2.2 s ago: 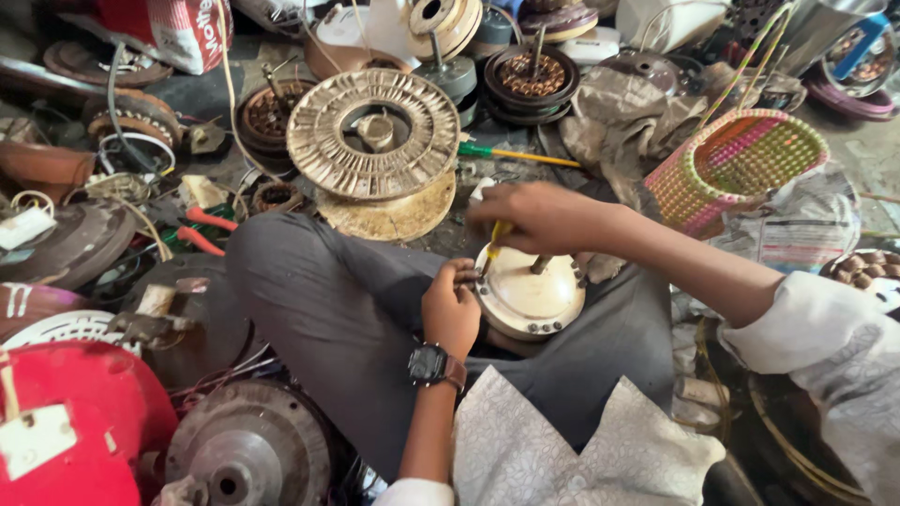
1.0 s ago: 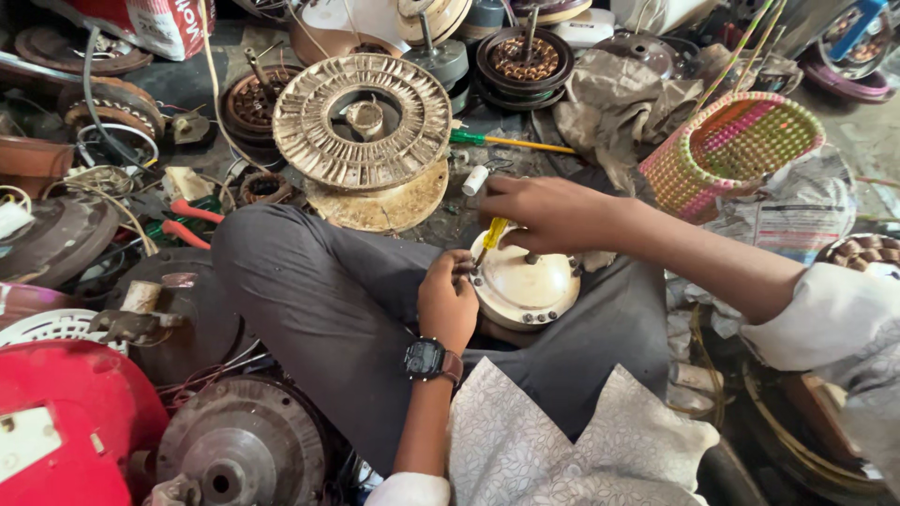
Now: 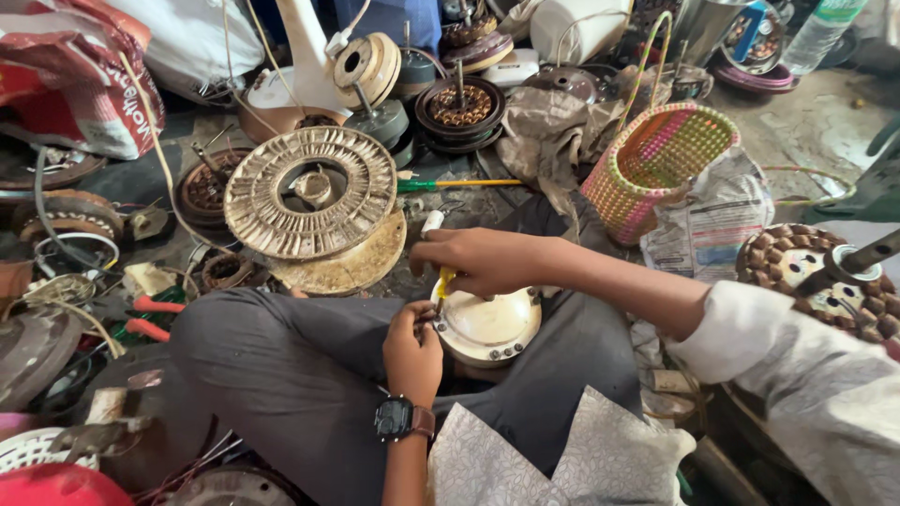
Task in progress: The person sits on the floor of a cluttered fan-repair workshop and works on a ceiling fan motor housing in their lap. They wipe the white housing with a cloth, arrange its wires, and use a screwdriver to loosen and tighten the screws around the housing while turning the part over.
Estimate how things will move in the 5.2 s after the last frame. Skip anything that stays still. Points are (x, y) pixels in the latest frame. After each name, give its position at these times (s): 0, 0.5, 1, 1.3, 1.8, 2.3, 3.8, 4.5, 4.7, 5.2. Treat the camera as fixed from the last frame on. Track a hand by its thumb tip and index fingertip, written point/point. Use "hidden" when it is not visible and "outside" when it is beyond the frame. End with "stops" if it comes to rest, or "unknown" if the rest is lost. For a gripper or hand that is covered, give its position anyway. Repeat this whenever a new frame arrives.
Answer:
small yellow screwdriver: (443, 287) (439, 294) (438, 282) (440, 288) (500, 186) (481, 222) stops
long green-handled screwdriver with yellow shaft: (457, 183) (457, 183) (457, 183) (457, 183) (457, 183) (457, 183) (503, 112) (525, 120) (525, 122) (514, 117)
left hand: (426, 322)/(427, 304) (426, 322)/(427, 303) (425, 322)/(428, 302) (426, 322)/(429, 304) (458, 327)/(443, 302) (515, 314)/(490, 303) (434, 244)/(460, 247) (446, 242)/(481, 262) (446, 244)/(481, 264) (465, 281)/(477, 278)
right hand: (444, 298)/(411, 280) (430, 284)/(423, 258) (444, 295)/(426, 277) (445, 299)/(450, 276) (508, 179)/(512, 173) (511, 205)/(514, 198) (530, 26)/(513, 34) (569, 11)/outside (569, 13)/outside outside

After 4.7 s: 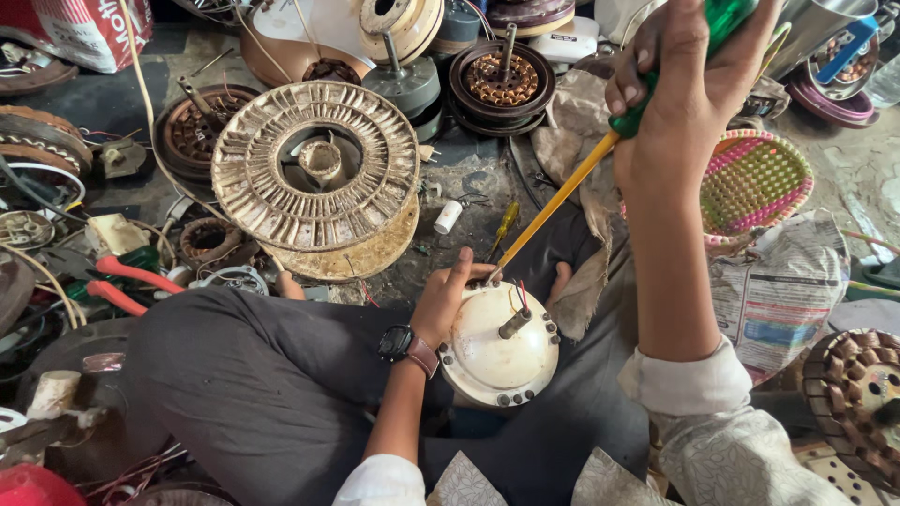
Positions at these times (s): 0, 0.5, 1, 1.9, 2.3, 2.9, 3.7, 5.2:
white ceiling fan motor housing: (499, 344) (500, 347) (500, 346) (501, 347) (502, 352) (502, 316) (499, 351) (496, 354)
long green-handled screwdriver with yellow shaft: (600, 150) (595, 152) (593, 150) (582, 143) (570, 133) (502, 186) (750, 193) (689, 194)
left hand: (464, 251)/(496, 273) (474, 286)/(487, 281) (490, 288)/(486, 276) (500, 298)/(486, 275) (516, 319)/(492, 284) (513, 314)/(497, 287) (441, 319)/(446, 300) (510, 263)/(537, 295)
right hand: (693, 18)/outside (758, 16)/(718, 2) (750, 24)/(709, 14) outside (721, 22)/(685, 43) (512, 31)/(493, 35) outside/(841, 130) (877, 112)/(788, 153)

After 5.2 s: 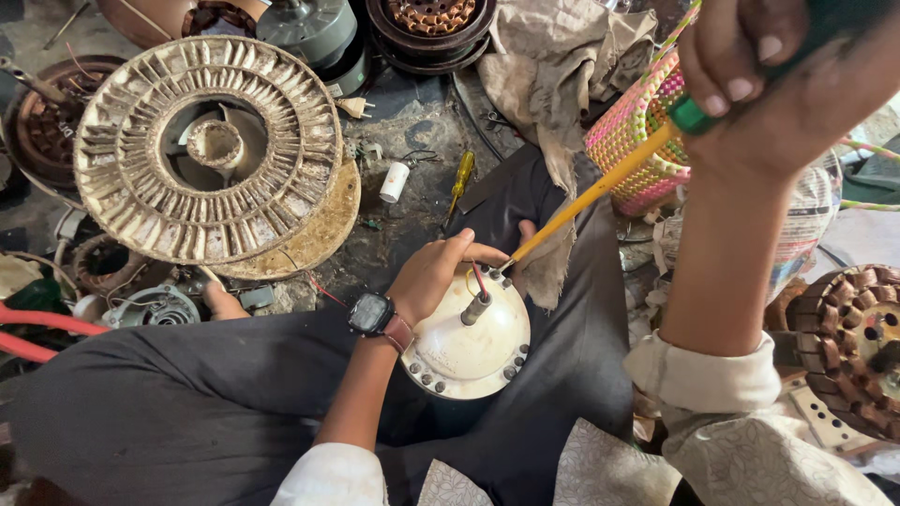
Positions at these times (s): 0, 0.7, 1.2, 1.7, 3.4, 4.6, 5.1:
long green-handled screwdriver with yellow shaft: (661, 136) (638, 152) (624, 138) (646, 154) (758, 176) (703, 330) (719, 351)
left hand: (467, 232)/(504, 260) (459, 246)/(481, 257) (498, 322)/(484, 299) (498, 322)/(485, 302) (527, 376)/(517, 345) (479, 324)/(456, 291) (512, 299)/(462, 269)
right hand: outside/(779, 64) outside/(748, 48) outside/(749, 35) outside/(732, 18) outside outside/(864, 221) outside/(873, 269)

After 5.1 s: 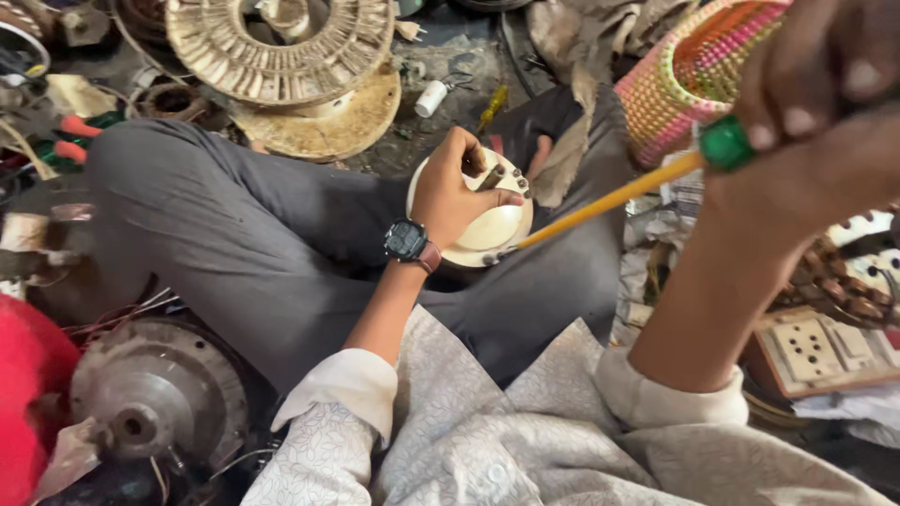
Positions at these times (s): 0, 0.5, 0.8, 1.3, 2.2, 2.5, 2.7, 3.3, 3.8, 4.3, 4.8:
white ceiling fan motor housing: (471, 211) (471, 207) (475, 209) (476, 212) (475, 214) (475, 214) (476, 214) (476, 215) (500, 230) (514, 233) (491, 230)
long green-handled screwdriver with yellow shaft: (689, 163) (709, 176) (788, 188) (667, 6) (586, 38) (570, 34) (556, 35) (514, 75) (463, 59) (498, 89) (581, 104)
left hand: (518, 198)/(477, 163) (498, 197)/(499, 164) (492, 184)/(486, 165) (446, 239)/(414, 193) (414, 223)/(421, 216) (414, 222)/(422, 215) (415, 222)/(424, 214) (475, 218)/(484, 144) (534, 216)/(537, 190) (547, 213)/(547, 197) (523, 224)/(537, 186)
right hand: outside/(829, 62) outside outside outside outside outside outside outside outside outside (791, 9)/(710, 28)

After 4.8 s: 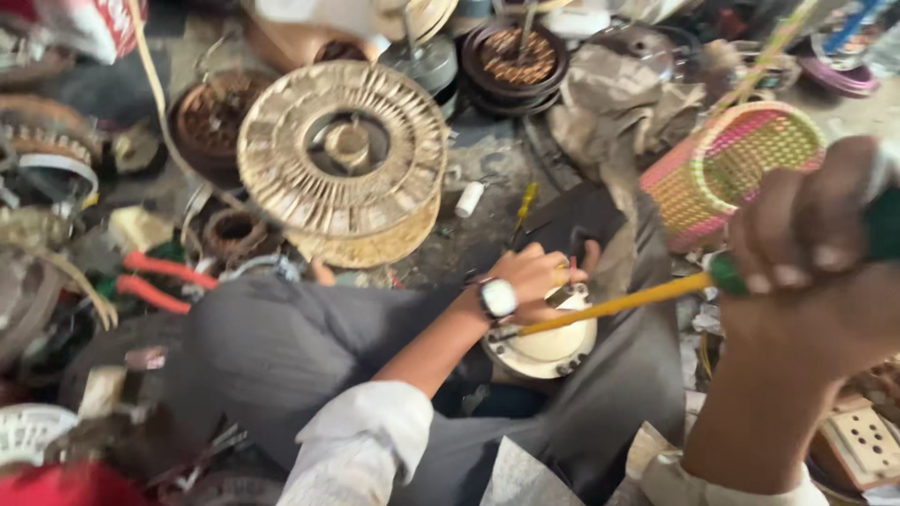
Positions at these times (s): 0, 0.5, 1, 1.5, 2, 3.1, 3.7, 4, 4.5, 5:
white ceiling fan motor housing: (543, 326) (529, 319) (532, 320) (539, 315) (540, 311) (535, 313) (542, 311) (540, 312) (547, 306) (522, 322)
long green-handled screwdriver with yellow shaft: (696, 282) (894, 199) (574, 164) (562, 134) stops
left hand: (576, 322)/(582, 282) (562, 313)/(549, 295) (553, 314)/(548, 296) (585, 349)/(523, 248) (559, 305)/(511, 259) (565, 334)/(550, 282) (582, 288)/(560, 291) (572, 285)/(553, 284) (563, 296)/(552, 274) (565, 307)/(546, 315)
right hand: outside/(812, 229) outside (669, 29)/(665, 30) (616, 233)/(598, 218) (586, 316)/(556, 264) (637, 283)/(625, 270) (636, 287)/(621, 275) (635, 288)/(620, 276) (631, 289)/(618, 277) (618, 289)/(611, 282)

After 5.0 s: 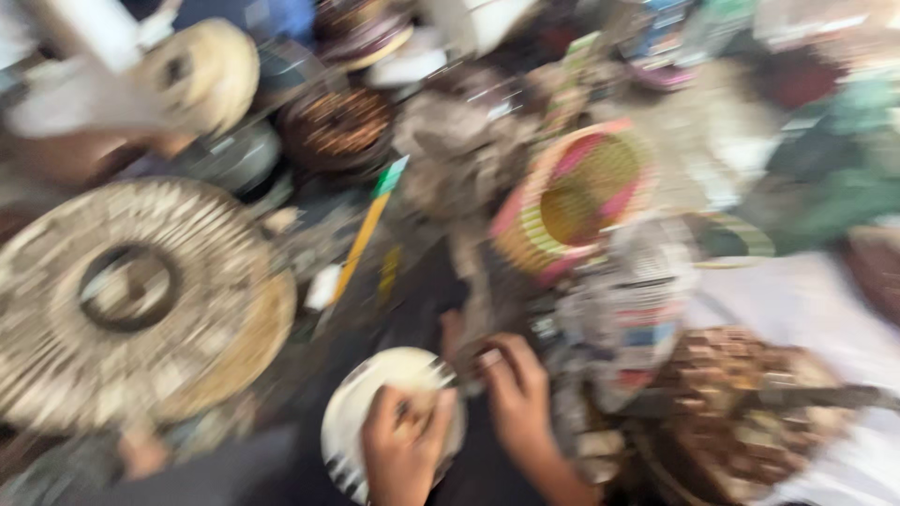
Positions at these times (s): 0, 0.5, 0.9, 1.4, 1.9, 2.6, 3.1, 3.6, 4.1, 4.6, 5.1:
white ceiling fan motor housing: (394, 423) (394, 383) (385, 474) (315, 357) (385, 351) (377, 394) outside outside (278, 467) (357, 377) (391, 400)
left hand: (437, 391)/(420, 405) (431, 375)/(417, 395) (429, 424)/(411, 449) (310, 284)/(294, 318) (388, 285)/(367, 324) (384, 325)/(346, 384) (320, 291)/(126, 460) (254, 177)/(65, 307) (360, 197)/(225, 294) (390, 298)/(349, 334) (390, 378)/(382, 395)
right hand: (488, 354)/(483, 345) (460, 385)/(458, 370) (333, 385)/(312, 393) (391, 467)/(371, 486) (441, 318)/(395, 302) (435, 340)/(371, 346) (440, 367)/(358, 450) (227, 443)/outside (377, 318)/(312, 391) (466, 320)/(370, 320) (431, 359)/(430, 323)

